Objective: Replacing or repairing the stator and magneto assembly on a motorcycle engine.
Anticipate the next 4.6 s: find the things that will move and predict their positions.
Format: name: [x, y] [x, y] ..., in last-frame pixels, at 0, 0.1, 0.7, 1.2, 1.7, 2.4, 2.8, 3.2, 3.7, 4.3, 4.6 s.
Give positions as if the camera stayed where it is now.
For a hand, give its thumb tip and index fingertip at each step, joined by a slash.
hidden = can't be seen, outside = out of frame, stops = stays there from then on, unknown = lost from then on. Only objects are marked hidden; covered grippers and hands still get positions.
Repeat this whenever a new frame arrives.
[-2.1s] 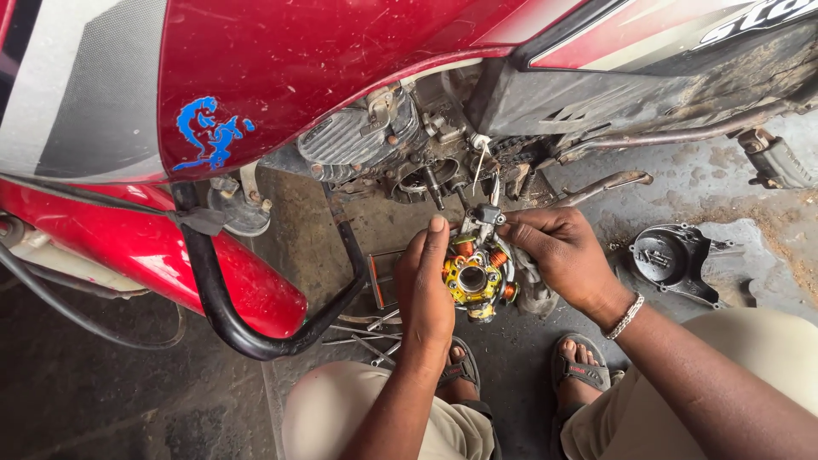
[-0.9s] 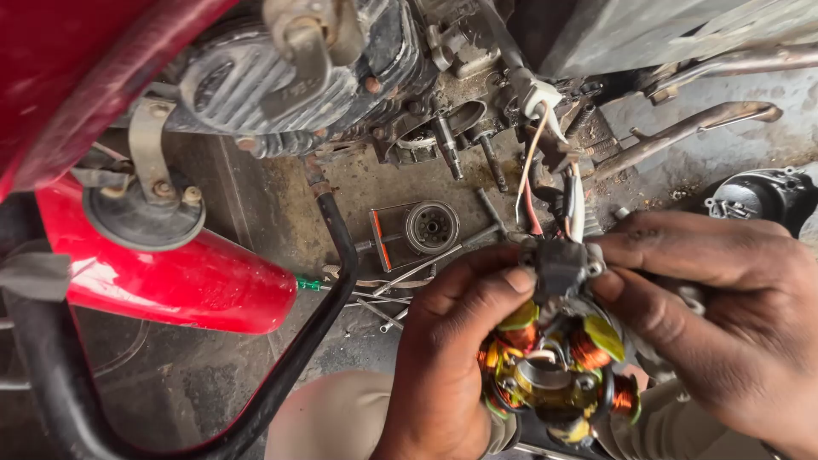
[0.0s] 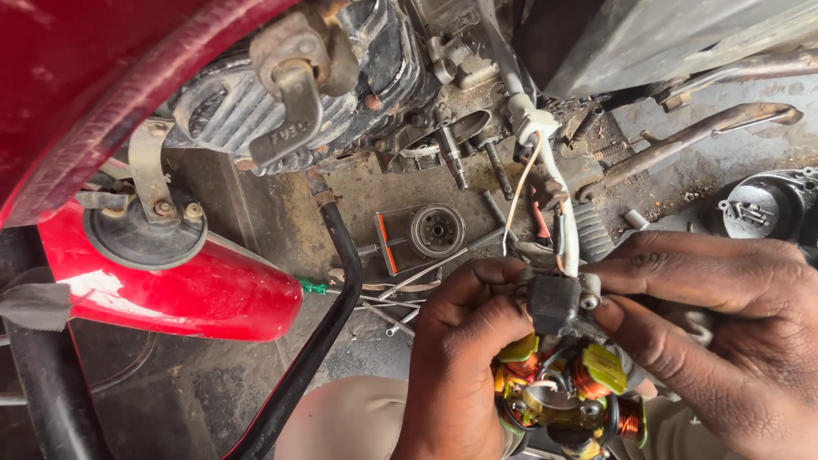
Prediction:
stator assembly with copper coils and round metal plate: [562, 387] [565, 387] [564, 380] [555, 379] [565, 394] [530, 447] outside outside outside outside outside
dirty white rag: [691, 327] [697, 322] [691, 313] [680, 310] [654, 401] outside outside outside outside outside outside
left hand: [520, 300]/[525, 277] [519, 302]/[529, 277] [519, 299]/[528, 275] [510, 299]/[519, 273] [585, 438]/[549, 297] [444, 417]/[522, 379] [435, 432]/[547, 419] [436, 411]/[574, 434] [439, 398]/[560, 433] [443, 399]/[522, 386] [444, 400]/[514, 379]
right hand: [608, 315]/[579, 289] [609, 313]/[580, 285] [605, 302]/[579, 285] [596, 303]/[577, 280] [610, 288]/[579, 264] [634, 380]/[585, 355] [610, 458]/[571, 351] [580, 459]/[525, 346] [562, 452]/[517, 366] [586, 443]/[514, 362] [566, 396]/[513, 344]

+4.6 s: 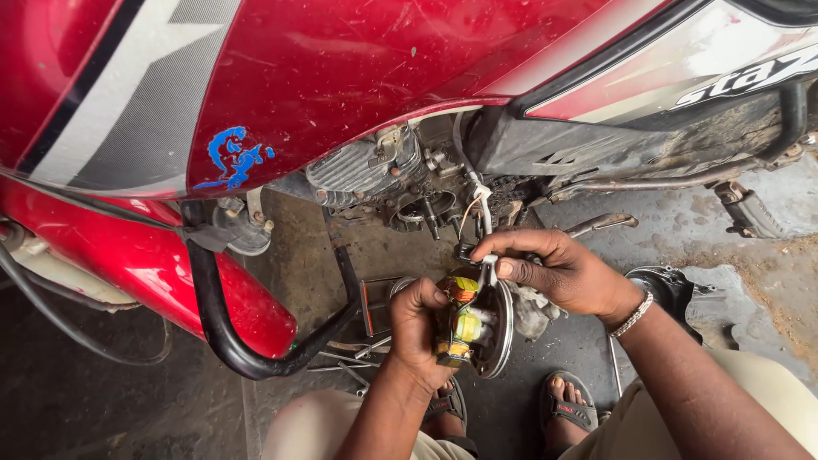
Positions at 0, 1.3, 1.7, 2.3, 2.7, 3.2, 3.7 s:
stator assembly with copper coils and round metal plate: [476, 325] [465, 295] [447, 281] [463, 259] [471, 266] [470, 266] [474, 252]
dirty white rag: [534, 313] [508, 287] [555, 335] [561, 305] [526, 292] [538, 243] [542, 274]
left hand: [441, 294]/[477, 280] [434, 278]/[449, 266] [412, 267]/[435, 252] [412, 234]/[470, 228] [430, 248]/[461, 233] [425, 254]/[473, 230] [454, 248]/[463, 206]
right hand: [500, 272]/[476, 260] [497, 265]/[497, 258] [556, 290]/[550, 269] [567, 257]/[544, 242] [529, 246]/[525, 237] [553, 198]/[560, 198] [719, 202]/[724, 177]

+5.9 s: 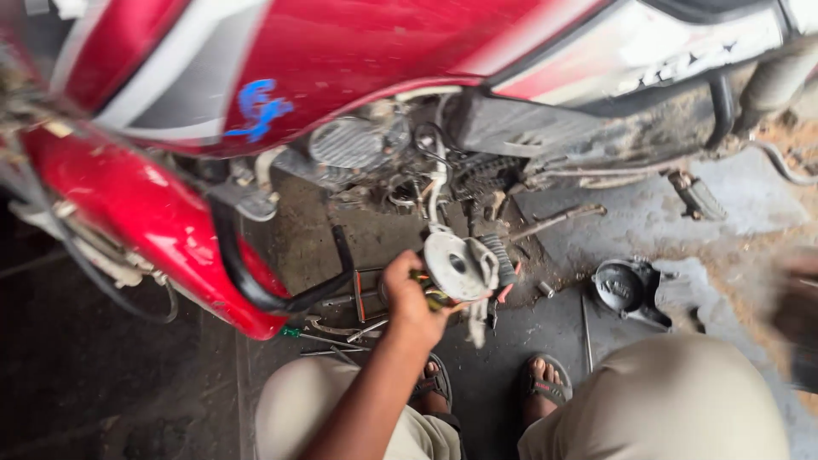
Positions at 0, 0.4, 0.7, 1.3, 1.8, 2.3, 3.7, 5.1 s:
stator assembly with copper coils and round metal plate: [452, 268] [457, 289] [422, 267] [394, 221] [402, 229] [403, 233] [398, 230] [403, 237]
dirty white rag: [481, 296] [481, 338] [441, 311] [442, 265] hidden hidden [409, 312] hidden
left hand: [420, 255]/[440, 251] [432, 263]/[448, 271] [399, 234]/[406, 244] [347, 228]/[375, 202] [352, 234]/[381, 207] [353, 240]/[384, 215] [355, 238]/[389, 206] [350, 241]/[370, 219]
right hand: [784, 334]/[754, 297] [514, 301]/[512, 288] [482, 305]/[451, 304] [425, 285]/[444, 263] [415, 280]/[413, 267] [405, 276]/[411, 255] [416, 282]/[416, 286] [436, 249]/[424, 237]

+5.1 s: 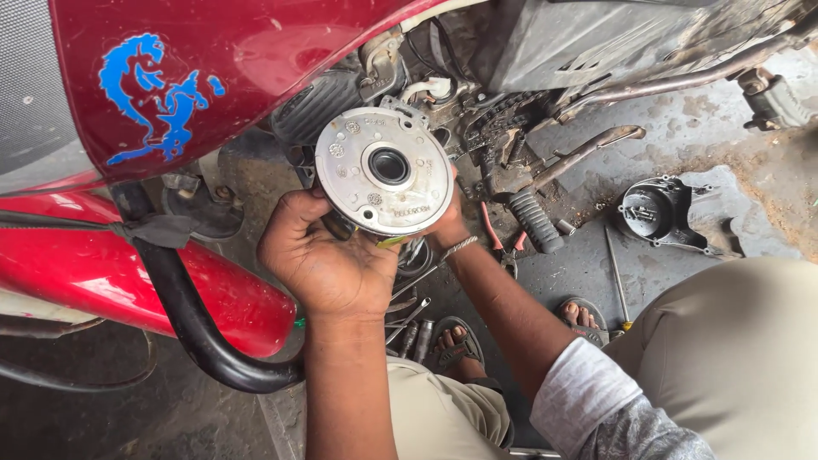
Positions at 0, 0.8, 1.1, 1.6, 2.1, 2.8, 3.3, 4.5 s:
stator assembly with copper coils and round metal plate: [385, 170] [390, 175] [390, 173] [391, 173] [379, 163] hidden hidden [468, 175]
left hand: [309, 193]/[332, 154] [313, 200]/[332, 166] [314, 200]/[334, 163] [317, 198]/[337, 167] [299, 189]/[321, 160] [404, 147]/[457, 99] unknown
right hand: [433, 170]/[416, 159] [420, 186]/[424, 170] [410, 199]/[422, 176] [414, 200]/[427, 180] [425, 165]/[413, 162] [633, 139]/[633, 133] [694, 112]/[706, 110] [447, 187]/[452, 171]

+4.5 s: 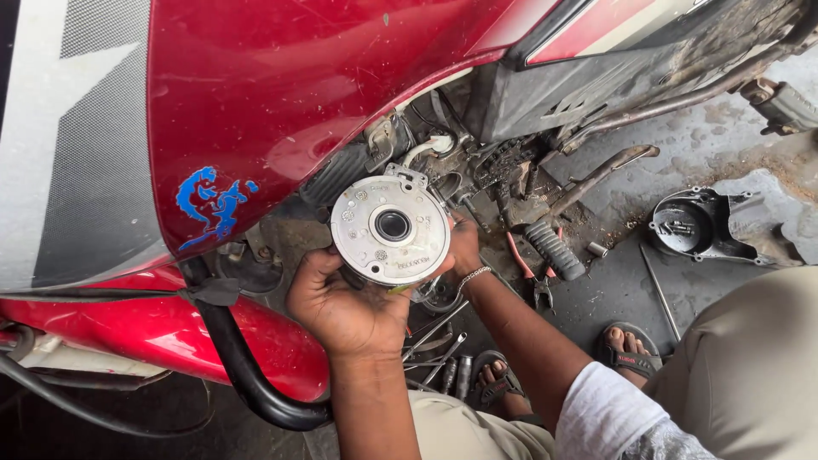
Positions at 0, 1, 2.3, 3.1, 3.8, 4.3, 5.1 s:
stator assembly with copper coils and round metal plate: [390, 229] [384, 237] [389, 230] [379, 232] [383, 225] [374, 214] [374, 219]
dirty white rag: hidden hidden [420, 290] [417, 291] [415, 293] [413, 272] [425, 223]
left hand: [326, 253]/[355, 210] [320, 261]/[351, 212] [326, 253]/[348, 217] [320, 249]/[347, 209] [322, 245]/[349, 203] [323, 233]/[373, 175] [314, 237]/[359, 185]
right hand: [427, 224]/[432, 210] [429, 226]/[449, 212] [425, 225]/[416, 225] [406, 228]/[410, 209] [431, 236]/[424, 224] [418, 212]/[406, 212] [431, 173]/[409, 187]

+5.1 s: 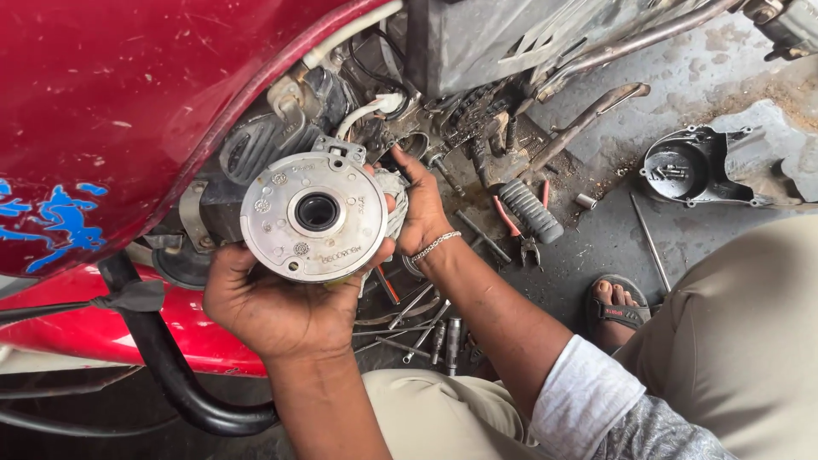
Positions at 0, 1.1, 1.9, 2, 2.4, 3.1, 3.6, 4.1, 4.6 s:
stator assembly with copper coils and round metal plate: [314, 216] [311, 218] [294, 214] [295, 217] [307, 216] [307, 217] [303, 215] [297, 221] [294, 225]
dirty white rag: [395, 204] [387, 257] [393, 267] [373, 272] [378, 268] [387, 261] [374, 276] [377, 282] [382, 278]
left hand: [239, 246]/[292, 176] [243, 249]/[304, 169] [218, 247]/[267, 186] [219, 247]/[261, 192] [231, 247]/[255, 204] [232, 248]/[268, 194] [224, 248]/[251, 196] [218, 251]/[248, 200] [214, 256]/[244, 199]
right hand: [396, 147]/[374, 166] [381, 186]/[377, 193] [379, 216]/[378, 201] [373, 206]/[375, 188] [380, 181]/[368, 167] [387, 191]/[371, 195] [366, 170]/[342, 186] [367, 169]/[345, 189] [360, 177]/[347, 195]

